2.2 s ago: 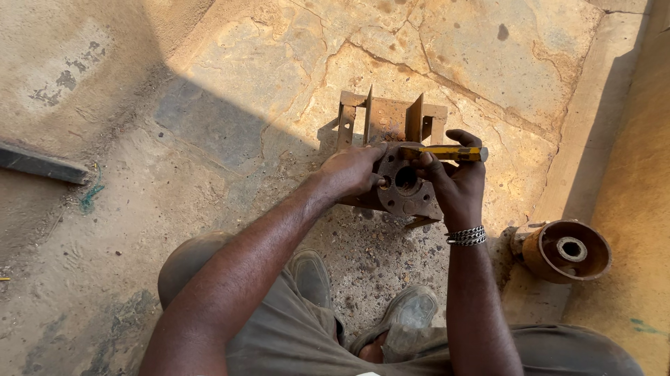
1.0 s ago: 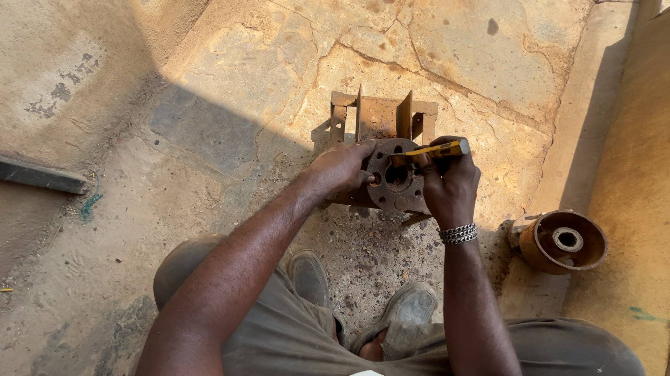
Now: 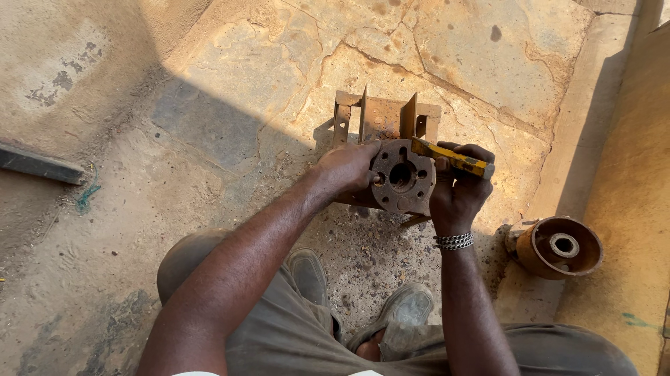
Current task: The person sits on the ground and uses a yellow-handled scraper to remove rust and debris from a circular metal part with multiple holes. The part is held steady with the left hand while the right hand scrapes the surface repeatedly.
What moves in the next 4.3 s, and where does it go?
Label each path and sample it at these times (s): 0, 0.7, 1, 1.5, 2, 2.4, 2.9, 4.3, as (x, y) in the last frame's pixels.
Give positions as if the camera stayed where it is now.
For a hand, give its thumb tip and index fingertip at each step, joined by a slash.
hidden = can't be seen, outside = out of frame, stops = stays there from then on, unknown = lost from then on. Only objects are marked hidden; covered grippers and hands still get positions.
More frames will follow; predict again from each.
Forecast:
yellow metal chisel scraper: (452, 158) (439, 163) (443, 161) (435, 161) (431, 160) (445, 157) (430, 158) (423, 145)
left hand: (362, 177)/(373, 144) (357, 175)/(373, 144) (360, 177)/(372, 143) (364, 177)/(375, 141) (366, 182)/(373, 144) (368, 183)/(371, 145) (372, 186)/(372, 150) (359, 182)/(372, 150)
right hand: (434, 157)/(450, 149) (428, 160)/(443, 151) (430, 161)/(444, 152) (427, 161)/(439, 152) (427, 158)/(442, 150) (431, 157)/(445, 148) (418, 155)/(429, 144) (421, 148)/(438, 136)

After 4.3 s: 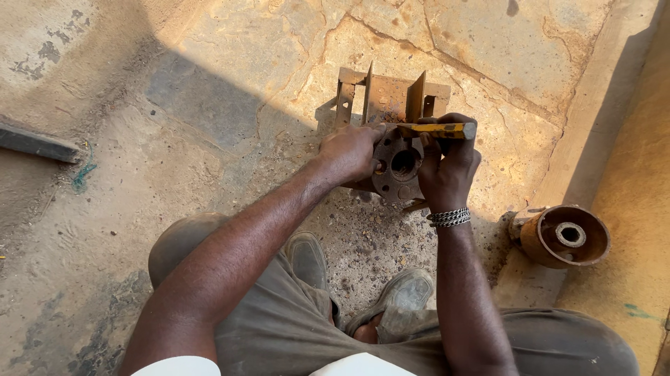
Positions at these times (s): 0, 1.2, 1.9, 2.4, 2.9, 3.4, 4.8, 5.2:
yellow metal chisel scraper: (437, 129) (447, 133) (461, 132) (465, 135) (454, 136) (451, 137) (455, 135) (443, 141)
left hand: (365, 166)/(380, 132) (366, 164)/(377, 132) (371, 168)/(375, 133) (377, 172)/(378, 130) stops
right hand: (434, 132)/(453, 120) (443, 132)/(455, 120) (444, 129)/(459, 120) (450, 132)/(466, 125) (439, 135)/(455, 127) (441, 136)/(455, 126) (438, 134)/(453, 123) (429, 141)/(443, 131)

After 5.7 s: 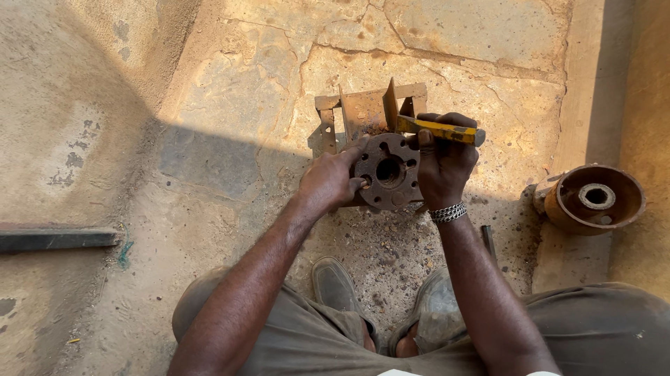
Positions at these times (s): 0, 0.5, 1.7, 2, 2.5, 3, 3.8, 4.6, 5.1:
yellow metal chisel scraper: (441, 131) (430, 132) (424, 136) (417, 134) (418, 137) (427, 143) (419, 138) (419, 132) (414, 137)
right hand: (419, 130)/(432, 119) (410, 132)/(424, 121) (402, 137)/(411, 124) (408, 135)/(417, 126) (407, 137)/(415, 127) (412, 143)/(419, 131) (410, 139)/(416, 130) (408, 136)/(416, 126) (400, 141)/(406, 126)

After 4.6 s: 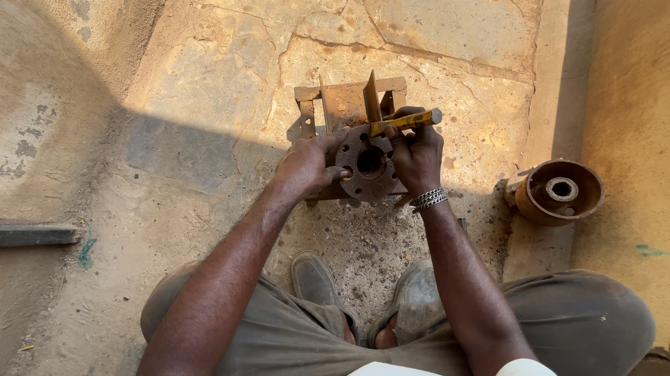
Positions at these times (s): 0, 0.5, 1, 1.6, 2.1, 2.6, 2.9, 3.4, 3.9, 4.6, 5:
yellow metal chisel scraper: (405, 122) (401, 127) (435, 118) (442, 158) (491, 121) (423, 138) (406, 134) (412, 137) (417, 126) (428, 129) (413, 126)
left hand: (348, 176)/(348, 132) (345, 176)/(345, 133) (330, 169)/(330, 141) (388, 202)/(400, 116) (318, 178)/(329, 126) (343, 175)/(353, 119) (343, 175)/(348, 118) (333, 165)/(350, 123) (332, 166)/(351, 123) (330, 163)/(349, 123) (337, 165)/(347, 128)
right hand: (394, 126)/(402, 116) (387, 131)/(392, 117) (420, 124)/(420, 120) (438, 164)/(426, 138) (513, 119)/(507, 94) (432, 128)/(418, 128) (412, 126)/(408, 126) (421, 125)/(415, 128) (423, 118)/(417, 121) (429, 113)/(421, 119) (421, 111)/(417, 124)

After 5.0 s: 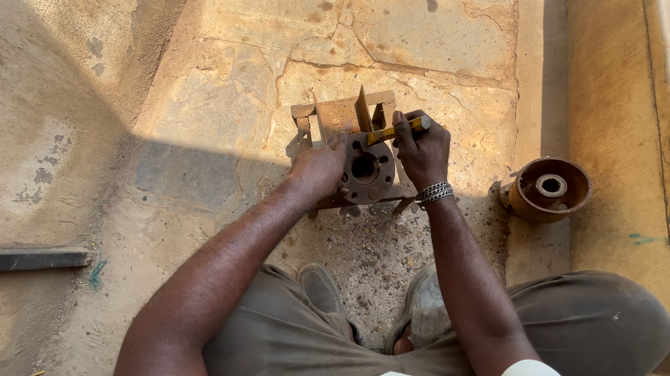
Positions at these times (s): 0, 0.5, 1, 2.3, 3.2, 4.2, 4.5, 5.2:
yellow metal chisel scraper: (398, 131) (400, 129) (398, 126) (400, 136) (395, 135) (394, 144) (400, 149) (400, 142)
left hand: (331, 173)/(339, 139) (330, 171)/(342, 137) (335, 171)/(342, 134) (322, 164)/(336, 131) (323, 174)/(332, 129) (345, 179)/(328, 132) stops
right hand: (403, 115)/(402, 129) (403, 118)/(404, 129) (396, 119)/(401, 127) (395, 122)/(397, 126) (397, 130)/(398, 133) (392, 137)/(394, 140) (396, 134)/(400, 143) (397, 133)/(400, 137)

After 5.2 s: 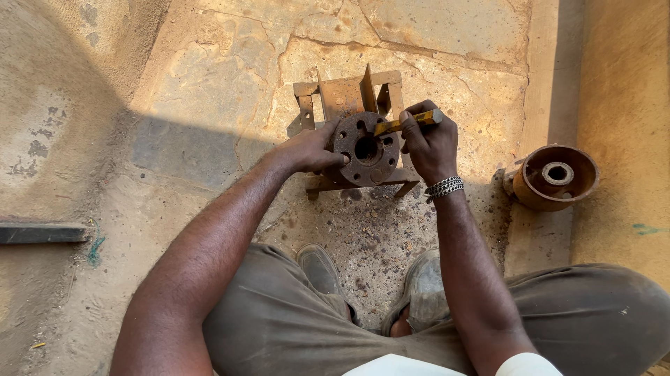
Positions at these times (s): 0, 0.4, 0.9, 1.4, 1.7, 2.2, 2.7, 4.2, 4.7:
yellow metal chisel scraper: (408, 122) (411, 117) (411, 113) (403, 115) (405, 117) (407, 117) (413, 114) (389, 124) (411, 116)
left hand: (347, 161)/(332, 118) (345, 162)/(332, 117) (343, 162)/(331, 118) (346, 160)/(333, 113) (346, 159)/(332, 114) (343, 160)/(330, 115) (345, 162)/(333, 114) (323, 199)/(337, 143) (334, 160)/(343, 157)
right hand: (406, 112)/(408, 117) (405, 112)/(406, 115) (404, 111)/(405, 114) (400, 111)/(402, 112) (404, 109)/(405, 114) (405, 110)/(406, 115) (410, 108)/(410, 111) (384, 129)/(385, 114) (399, 117)/(412, 103)

